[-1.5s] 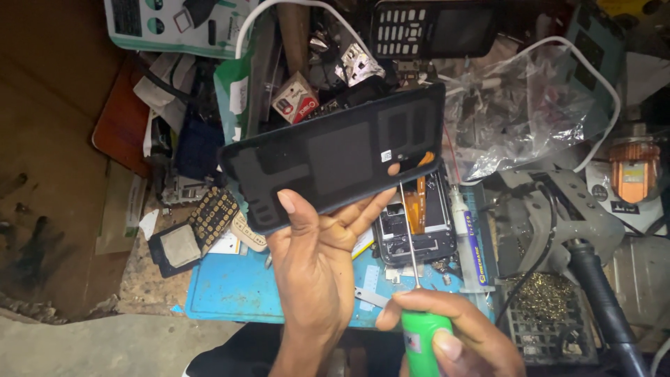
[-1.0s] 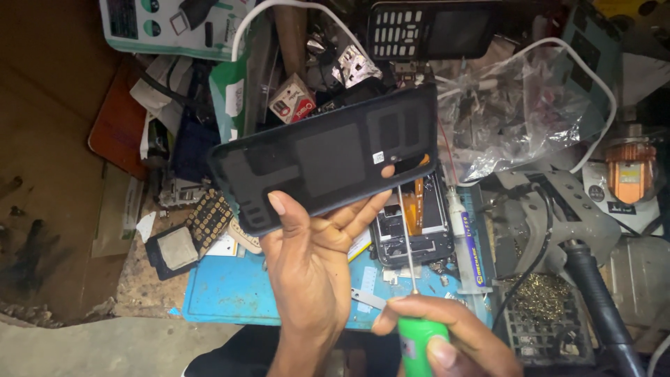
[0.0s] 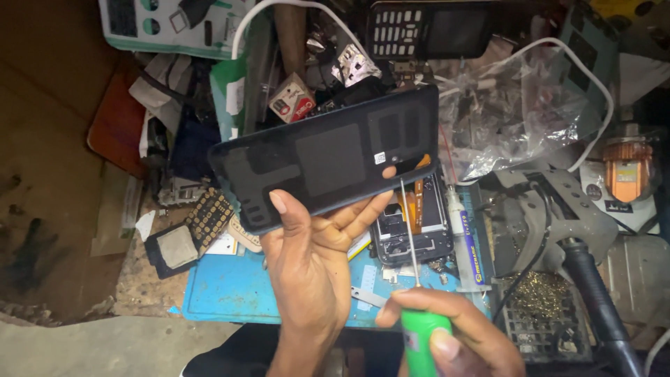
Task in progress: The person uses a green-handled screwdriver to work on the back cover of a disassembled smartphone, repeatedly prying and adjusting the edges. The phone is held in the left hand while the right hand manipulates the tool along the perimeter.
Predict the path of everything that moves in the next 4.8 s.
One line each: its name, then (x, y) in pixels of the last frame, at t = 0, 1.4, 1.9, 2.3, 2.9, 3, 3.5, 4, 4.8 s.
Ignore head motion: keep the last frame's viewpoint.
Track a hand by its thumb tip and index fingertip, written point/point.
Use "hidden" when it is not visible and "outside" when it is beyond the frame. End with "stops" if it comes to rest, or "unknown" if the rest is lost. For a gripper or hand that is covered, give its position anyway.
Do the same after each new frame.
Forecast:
green-handled screwdriver: (419, 291) (418, 292) (417, 292) (416, 292) (414, 294) (416, 293) (412, 297) (414, 294) (434, 287)
left hand: (273, 194)/(326, 158) (273, 193)/(336, 160) (275, 193)/(332, 159) (275, 194)/(332, 159) (273, 194)/(338, 163) (275, 194)/(340, 162) (275, 195)/(339, 164) (274, 194)/(333, 161) (273, 195)/(332, 159)

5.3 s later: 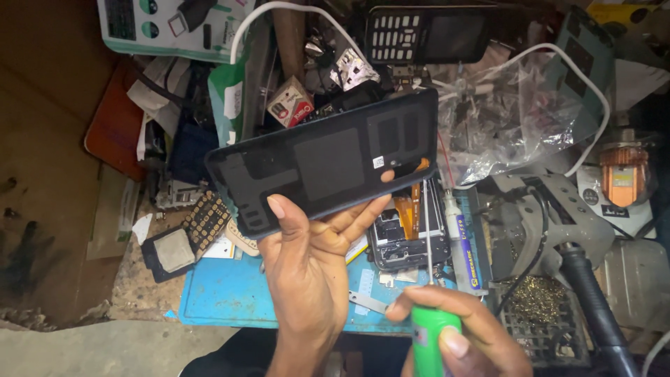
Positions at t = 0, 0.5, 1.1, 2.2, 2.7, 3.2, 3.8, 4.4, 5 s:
right hand: (453, 334)/(418, 296) (437, 337)/(407, 305) (452, 331)/(417, 295) (452, 327)/(418, 290) (456, 333)/(426, 292) stops

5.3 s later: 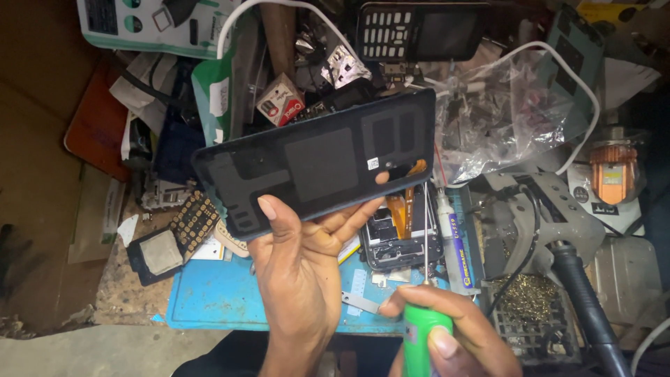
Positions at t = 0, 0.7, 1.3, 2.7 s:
green-handled screwdriver: (427, 288) (430, 287) (428, 288) (410, 295)
right hand: (443, 337)/(414, 296) (446, 335)/(415, 293) (444, 333)/(413, 292) (418, 350)/(394, 306)

